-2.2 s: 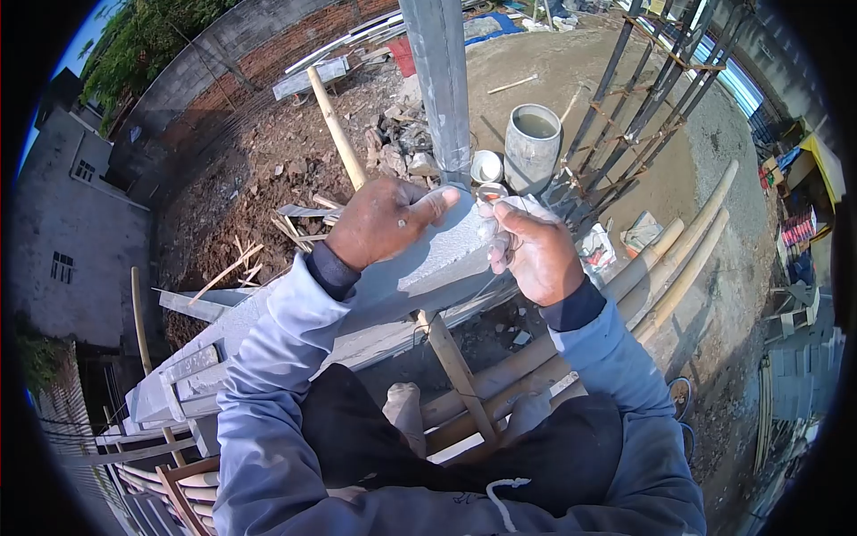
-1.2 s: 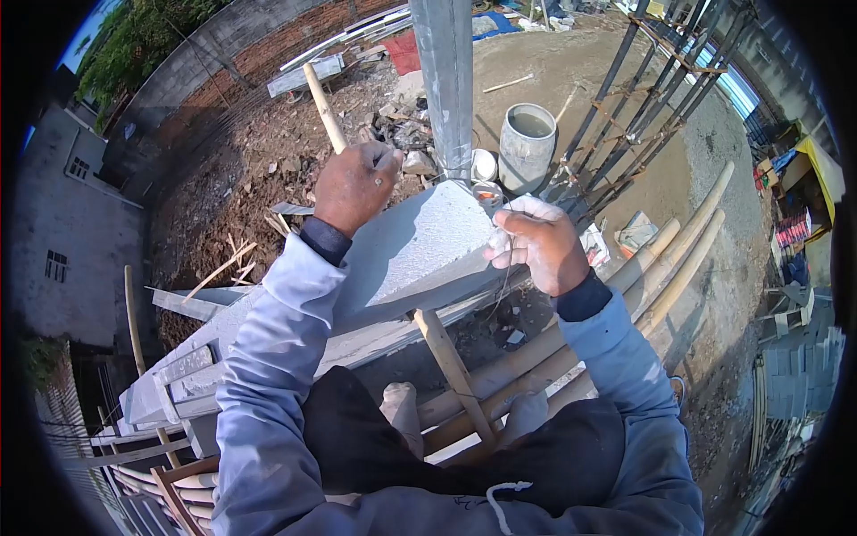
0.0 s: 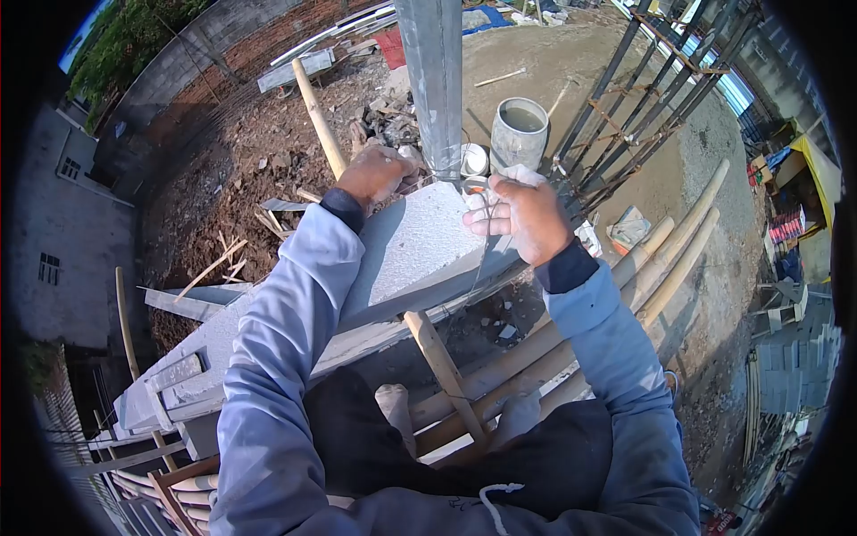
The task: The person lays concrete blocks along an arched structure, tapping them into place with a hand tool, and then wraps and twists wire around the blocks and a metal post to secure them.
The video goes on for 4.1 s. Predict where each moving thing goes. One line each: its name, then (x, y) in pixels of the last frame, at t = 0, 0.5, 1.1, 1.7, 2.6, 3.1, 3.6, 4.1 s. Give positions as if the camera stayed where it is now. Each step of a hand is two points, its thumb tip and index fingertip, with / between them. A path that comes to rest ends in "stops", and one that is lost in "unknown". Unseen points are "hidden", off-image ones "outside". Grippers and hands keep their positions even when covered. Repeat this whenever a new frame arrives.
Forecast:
thin dark tie wire: (479, 181) (456, 175) (452, 175) (456, 170) stops
left hand: (409, 169)/(408, 176) (410, 156)/(404, 163) (417, 143)/(419, 147) (421, 151)/(420, 160) (417, 160)/(415, 154) (416, 151)/(418, 162) (416, 156)/(402, 156) (419, 154)/(424, 162)
right hand: (496, 177)/(484, 177) (473, 165)/(470, 166) (464, 158)/(462, 158) (469, 154)/(464, 148) (466, 157)/(463, 150) (472, 158)/(471, 145) (479, 155)/(477, 144) (479, 157)/(485, 142)

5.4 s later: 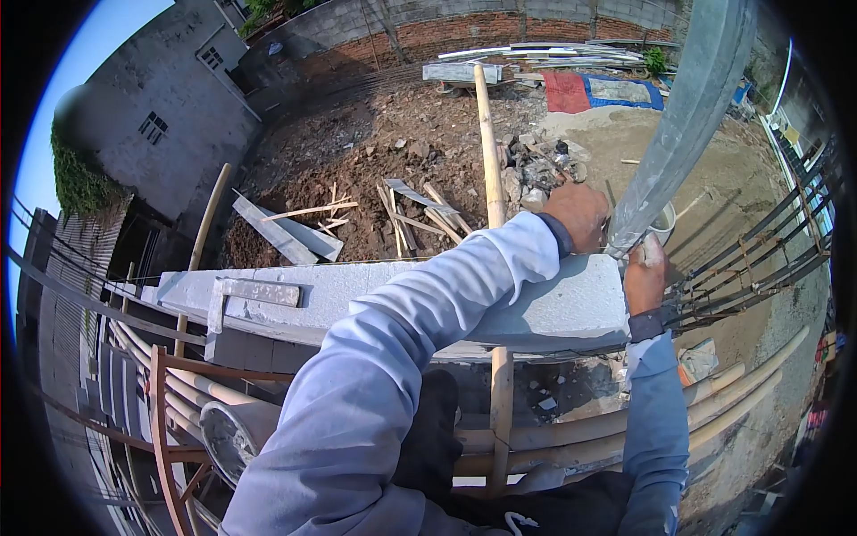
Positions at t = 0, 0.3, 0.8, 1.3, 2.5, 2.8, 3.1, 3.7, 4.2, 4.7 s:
thin dark tie wire: (617, 249) (617, 249) (619, 249) (618, 248) (622, 268) (619, 272) (617, 285) (604, 289) (606, 294) (612, 330)
left hand: (589, 232)/(589, 220) (588, 211)/(585, 212) (591, 224)/(600, 210) (589, 227)/(585, 222) (596, 228)/(598, 229) (594, 242)/(599, 233) (594, 232)/(591, 226) (592, 237)/(587, 234) (584, 228)/(583, 214) (627, 322)/(616, 301)
right hand: (635, 245)/(637, 234) (636, 246)/(643, 233) (634, 247)/(638, 237) (633, 249)/(636, 244) (649, 294)/(639, 300) (636, 306)/(631, 305) (624, 327)/(628, 321) (596, 348)/(602, 340) (601, 353)/(596, 349) (598, 370)/(579, 366)

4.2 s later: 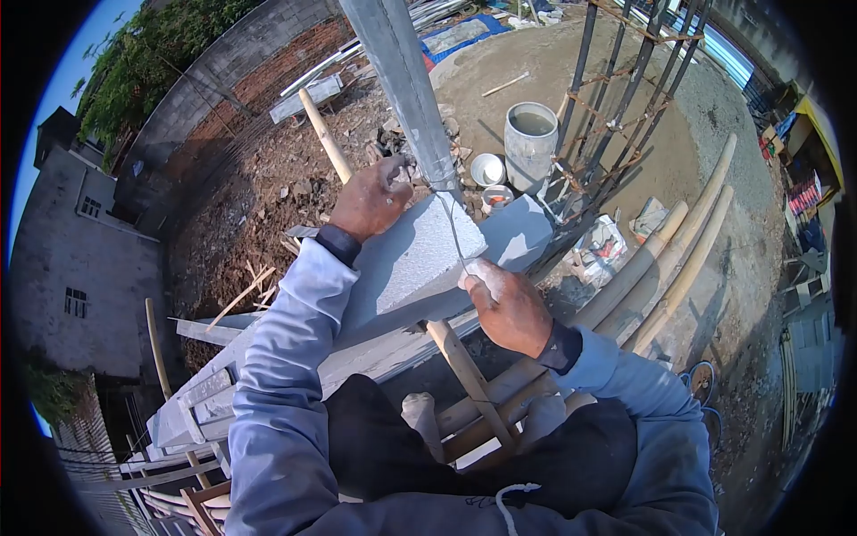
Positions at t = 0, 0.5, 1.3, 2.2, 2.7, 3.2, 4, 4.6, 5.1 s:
thin dark tie wire: (453, 228) (462, 258) (456, 259) (430, 293) (432, 292) (414, 297) (417, 295) (419, 297) (424, 299)
left hand: (401, 184)/(398, 172) (458, 245)/(439, 232) (469, 270)/(464, 224) (485, 342)/(470, 316) (475, 306)/(470, 313) (473, 297)/(469, 302) (477, 301)/(468, 301) (474, 302)/(469, 309) (480, 318)/(474, 317)
right hand: (475, 282)/(471, 281) (480, 300)/(464, 306) (484, 317)/(469, 328) (469, 316)/(467, 303) (480, 316)/(477, 313) (477, 322)/(476, 311) (473, 303)/(472, 304) (486, 311)/(482, 300) (490, 320)/(488, 310)

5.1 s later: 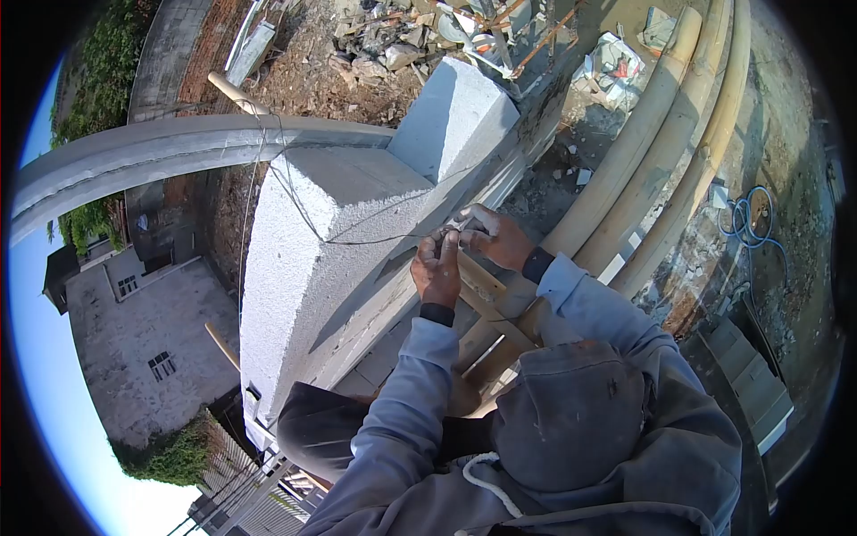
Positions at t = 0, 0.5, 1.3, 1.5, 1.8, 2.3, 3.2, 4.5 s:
thin dark tie wire: (378, 241) (391, 237) (403, 223) (407, 223) (399, 226) (398, 226) (398, 227) (408, 229)
left hand: (453, 234)/(450, 233) (474, 234)/(480, 237) (473, 239)/(476, 240) (477, 245)/(476, 246) (474, 249)/(476, 249) (475, 236)/(477, 242) (473, 239)/(470, 247) (487, 246)/(486, 244)
right hand: (464, 235)/(463, 219) (494, 238)/(493, 217) (489, 230)/(484, 236) (490, 228)/(487, 238) (486, 228)/(486, 237) (493, 248)/(491, 231) (498, 257)/(495, 238) (501, 246)/(496, 243)

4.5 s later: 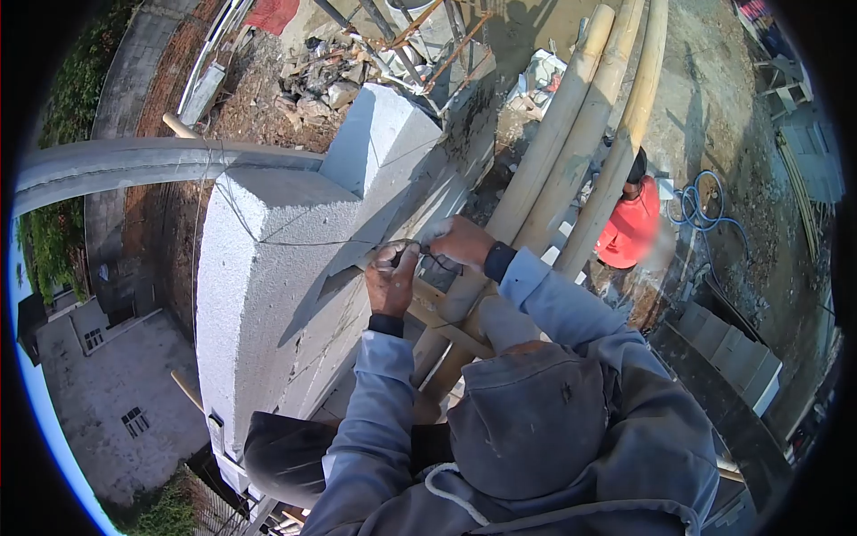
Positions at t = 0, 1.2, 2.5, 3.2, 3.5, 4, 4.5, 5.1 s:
left hand: (415, 249)/(415, 249) (407, 240)/(407, 255) (386, 248)/(400, 264) (423, 263)/(397, 237) (402, 260)/(393, 246) (399, 264)/(403, 243) (418, 269)/(411, 246) (386, 257)/(402, 267)
right hand: (430, 249)/(426, 248) (423, 254)/(425, 246) (424, 226)/(430, 221) (437, 229)/(446, 214) (412, 246)/(414, 231) (419, 240)/(420, 224) (417, 238)/(421, 228) (413, 268)/(417, 261)

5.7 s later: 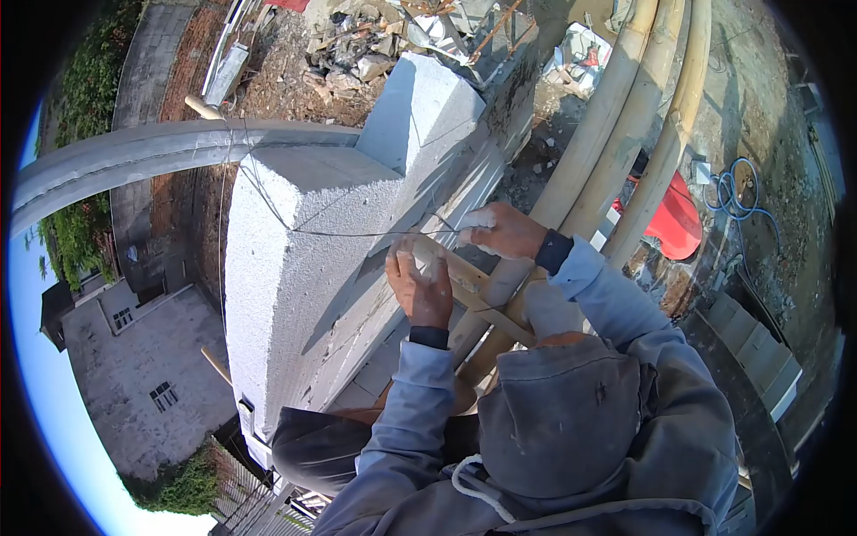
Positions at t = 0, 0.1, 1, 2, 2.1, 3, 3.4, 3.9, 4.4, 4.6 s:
thin dark tie wire: (379, 233) (376, 241) (375, 233) (377, 226) (377, 220) (369, 245) (366, 246) (362, 240) (358, 251) (359, 250)
left hand: (438, 253)/(413, 238) (452, 251)/(438, 231) (435, 249)/(447, 249) (410, 248)/(422, 246) (402, 256)/(412, 249) (420, 237)/(415, 223) (420, 230)/(411, 224) (413, 212)/(412, 224) (414, 210)/(415, 224) (416, 208)/(416, 218)
right hand: (466, 237)/(465, 238) (461, 243)/(459, 248) (454, 237)/(449, 225) (448, 215)/(465, 216) (446, 213)/(464, 214) (438, 219)/(454, 225) (433, 214)/(456, 220) (434, 233)/(463, 242) (470, 237)/(487, 231) (463, 220)/(479, 216)

